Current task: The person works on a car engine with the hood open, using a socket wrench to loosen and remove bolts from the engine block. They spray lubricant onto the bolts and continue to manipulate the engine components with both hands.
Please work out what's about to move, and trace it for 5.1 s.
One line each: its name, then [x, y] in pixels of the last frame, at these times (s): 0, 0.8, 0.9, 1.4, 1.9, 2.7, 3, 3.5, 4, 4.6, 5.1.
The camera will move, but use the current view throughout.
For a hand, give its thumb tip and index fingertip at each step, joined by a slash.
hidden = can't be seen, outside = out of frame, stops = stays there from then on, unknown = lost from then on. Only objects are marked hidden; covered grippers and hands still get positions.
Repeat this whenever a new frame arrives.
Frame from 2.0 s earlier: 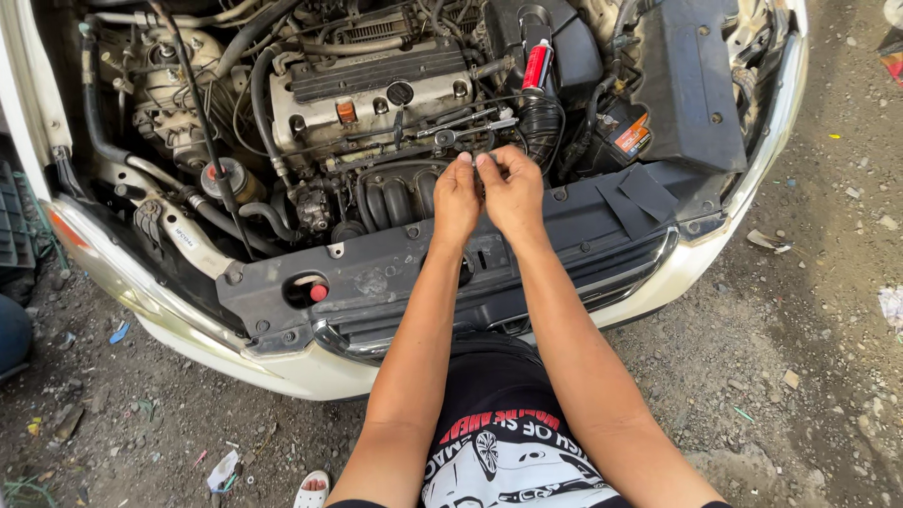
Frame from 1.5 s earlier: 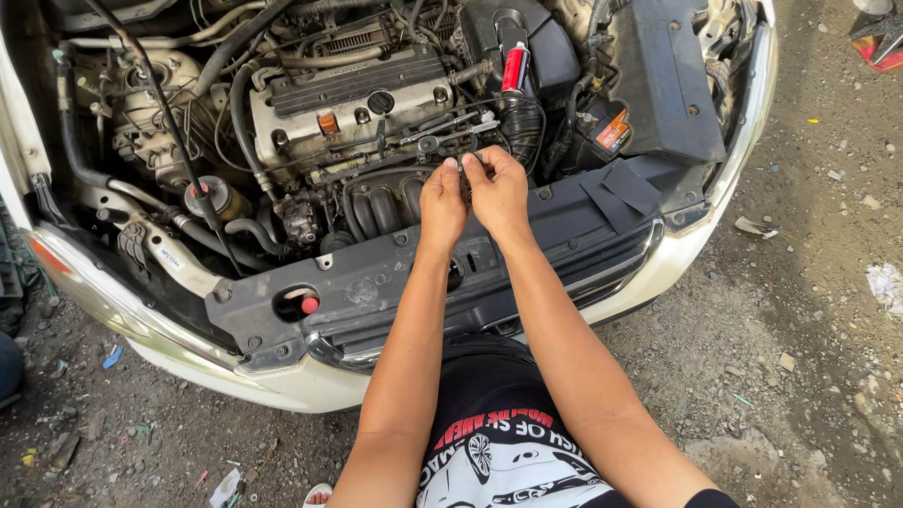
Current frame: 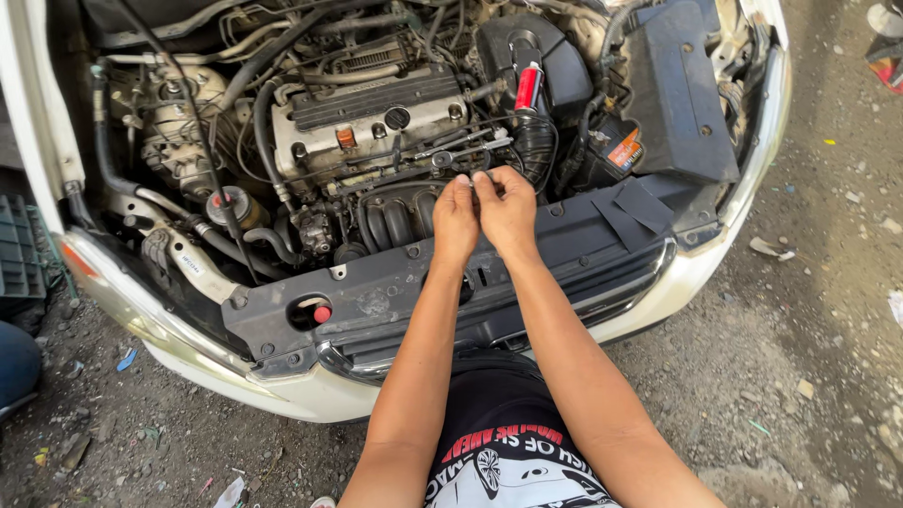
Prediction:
small gray sandpaper piece: [474, 188] [475, 188] [476, 187] [475, 189] [501, 171] [490, 181] [488, 178] [489, 190] stops
right hand: [478, 174]/[481, 183] [479, 173]/[481, 184] [480, 171]/[481, 182] [477, 173]/[480, 185] [512, 158]/[506, 166] [483, 183]/[481, 180] [483, 179]/[483, 175] stops

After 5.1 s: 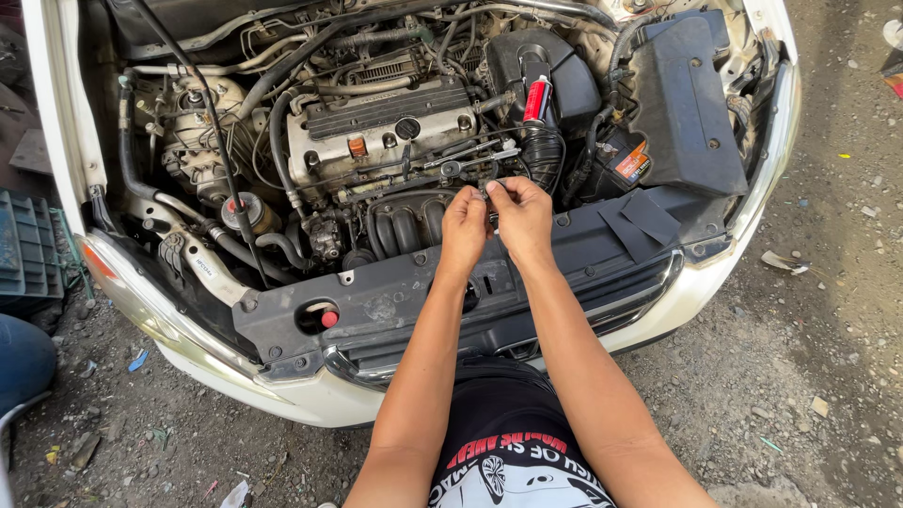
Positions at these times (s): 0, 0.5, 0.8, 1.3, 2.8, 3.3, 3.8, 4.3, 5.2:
red spray can: [538, 99] [538, 99] [538, 99] [538, 99] [538, 99] [535, 88] [453, 134] [444, 153] [450, 151]
small gray sandpaper piece: [490, 198] [489, 200] [489, 200] [492, 188] [603, 122] [539, 75] stops
left hand: [475, 193]/[484, 207] [474, 192]/[482, 207] [475, 193]/[482, 208] [469, 196]/[475, 207] [374, 267]/[372, 278] [377, 268]/[375, 278] [379, 264]/[377, 275] [379, 268]/[379, 280] [371, 186]/[368, 195]
right hand: [489, 185]/[488, 187] [488, 187]/[486, 191] [489, 189]/[487, 193] [498, 181]/[496, 181] [594, 132]/[615, 119] [524, 109]/[559, 79] [449, 173]/[441, 132] [443, 188]/[434, 154] [439, 183]/[440, 146]

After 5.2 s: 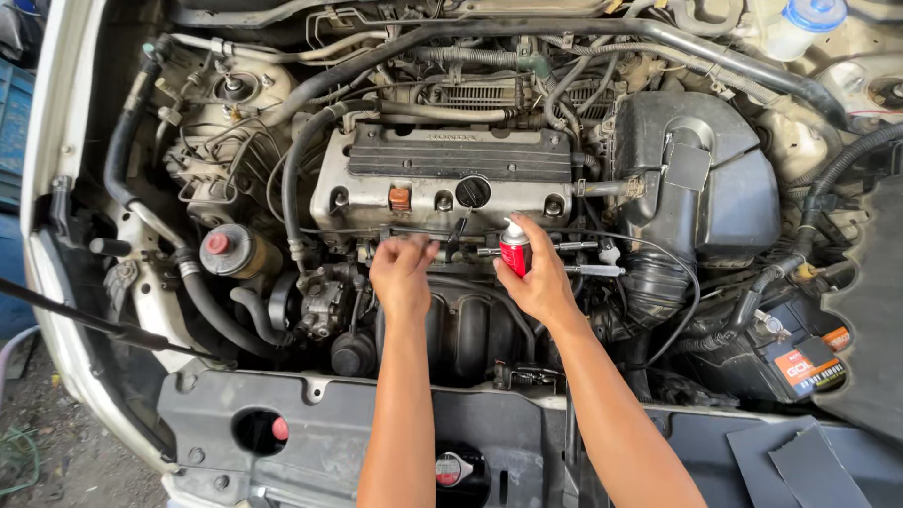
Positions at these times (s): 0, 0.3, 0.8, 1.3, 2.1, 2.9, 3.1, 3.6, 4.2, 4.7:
red spray can: [515, 253] [506, 259] [506, 273] [503, 278] [516, 269] stops
black cable with metal terminal: [459, 229] [453, 231] [470, 243] [467, 251] [455, 228] [473, 225] stops
left hand: [415, 236]/[407, 245] [462, 235]/[449, 213] [479, 244]/[470, 225] [476, 244]/[473, 230] [463, 231]/[441, 212] [459, 229]/[461, 229] [459, 228]/[459, 225] [471, 234]/[479, 235] [482, 237]/[476, 231] [476, 236]/[471, 228]
right hand: [497, 262]/[515, 216] [493, 272]/[505, 223] [491, 286]/[499, 241] [494, 284]/[501, 242] [500, 278]/[516, 234] [498, 278]/[514, 236] [498, 278]/[512, 235] [498, 280]/[513, 236] [499, 276]/[516, 236] [493, 280]/[507, 236]

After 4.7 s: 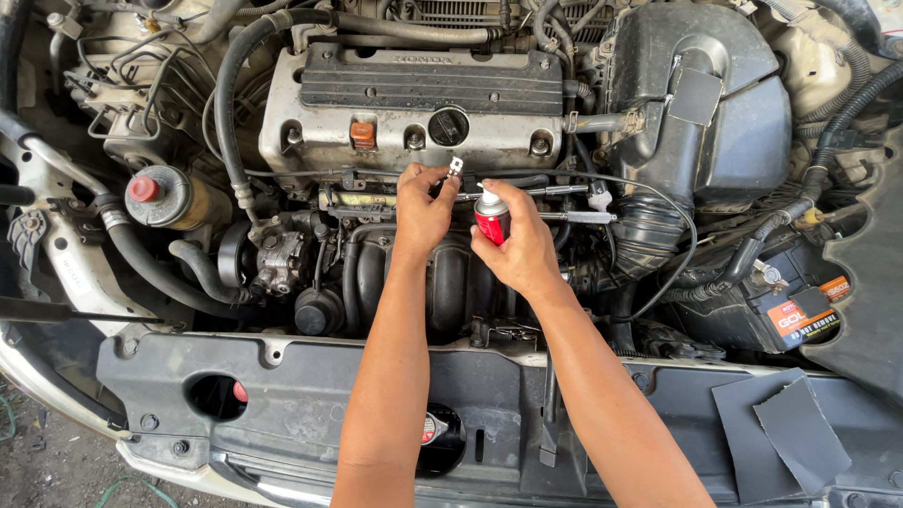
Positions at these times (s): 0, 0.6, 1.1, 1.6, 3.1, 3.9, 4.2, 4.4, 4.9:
red spray can: [491, 219] [552, 165] [719, 114] [722, 109] [714, 106] stops
small metal bolt: hidden hidden hidden [438, 173] [481, 211] stops
black cable with metal terminal: [451, 171] [411, 149] [439, 162] stops
left hand: [455, 180]/[449, 171] [407, 169]/[412, 167] [437, 169]/[425, 164] [444, 178]/[438, 162] [484, 220]/[478, 202] [477, 221]/[471, 210] stops
right hand: [473, 229]/[489, 181] [521, 181]/[575, 140] [711, 106]/[763, 68] [719, 104]/[775, 84] [483, 216]/[487, 210] [478, 221]/[482, 207] [481, 222]/[482, 207] stops

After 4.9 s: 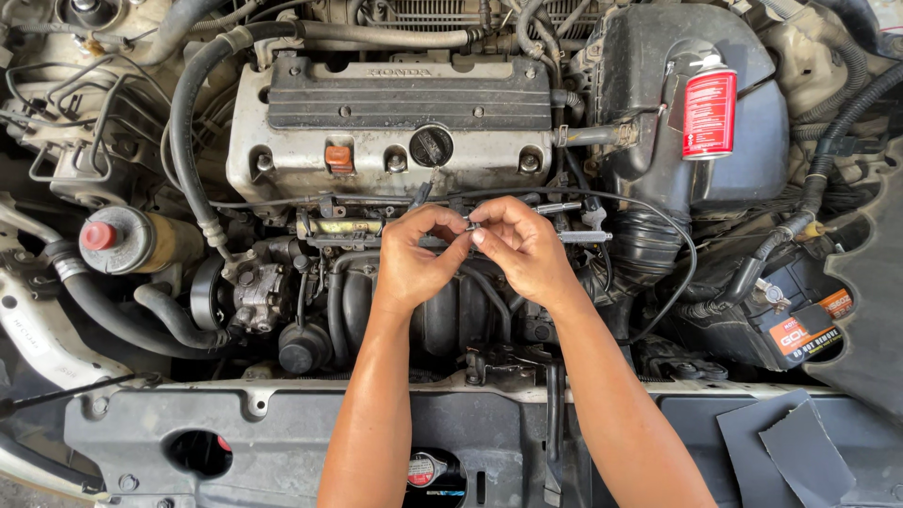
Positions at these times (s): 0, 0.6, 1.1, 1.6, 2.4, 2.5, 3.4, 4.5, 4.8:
small metal bolt: [471, 226] [475, 217] [487, 201] [516, 177] [524, 176] [524, 176] [499, 184] [460, 201] [459, 203]
black cable with metal terminal: [423, 192] [423, 192] [423, 192] [423, 192] [428, 192] [430, 187] [461, 212] [443, 220] [443, 222]
left hand: [469, 236]/[462, 227] [469, 223]/[464, 214] [478, 208]/[476, 198] [511, 191]/[505, 177] [448, 183]/[433, 175] [449, 179]/[430, 175] [463, 212]/[455, 204] stops
right hand: [477, 235]/[474, 219] [481, 223]/[479, 210] [491, 206]/[488, 195] [523, 176]/[519, 170] [526, 178]/[529, 166] [524, 178]/[528, 165] [503, 186]/[501, 182] [463, 201]/[468, 200] [463, 196]/[473, 202]

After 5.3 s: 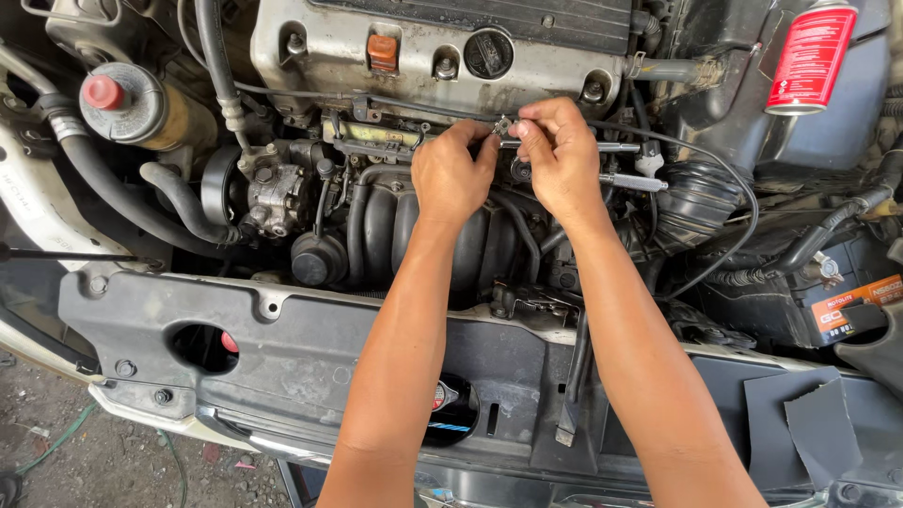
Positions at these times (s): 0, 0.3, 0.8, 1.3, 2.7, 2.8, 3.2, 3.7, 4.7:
small metal bolt: [509, 128] [507, 129] [509, 138] hidden [424, 117] [435, 119] [428, 120] [423, 116] hidden
black cable with metal terminal: [498, 128] [497, 132] [498, 141] [459, 110] [451, 122] [442, 123] [444, 125] [433, 127] [444, 139]
left hand: [494, 136]/[484, 134] [497, 140]/[488, 139] [505, 146]/[497, 144] [471, 118]/[459, 99] [437, 116]/[433, 123] [434, 118]/[429, 127] [427, 118]/[422, 131] [410, 114]/[425, 128] [434, 134]/[427, 132]
right hand: [519, 123]/[523, 109] [514, 127]/[519, 119] [511, 133]/[521, 124] [513, 132]/[523, 91] [463, 132]/[468, 112] [450, 121]/[452, 113] [463, 118]/[456, 111] [441, 145]/[436, 114] [465, 147]/[459, 135]

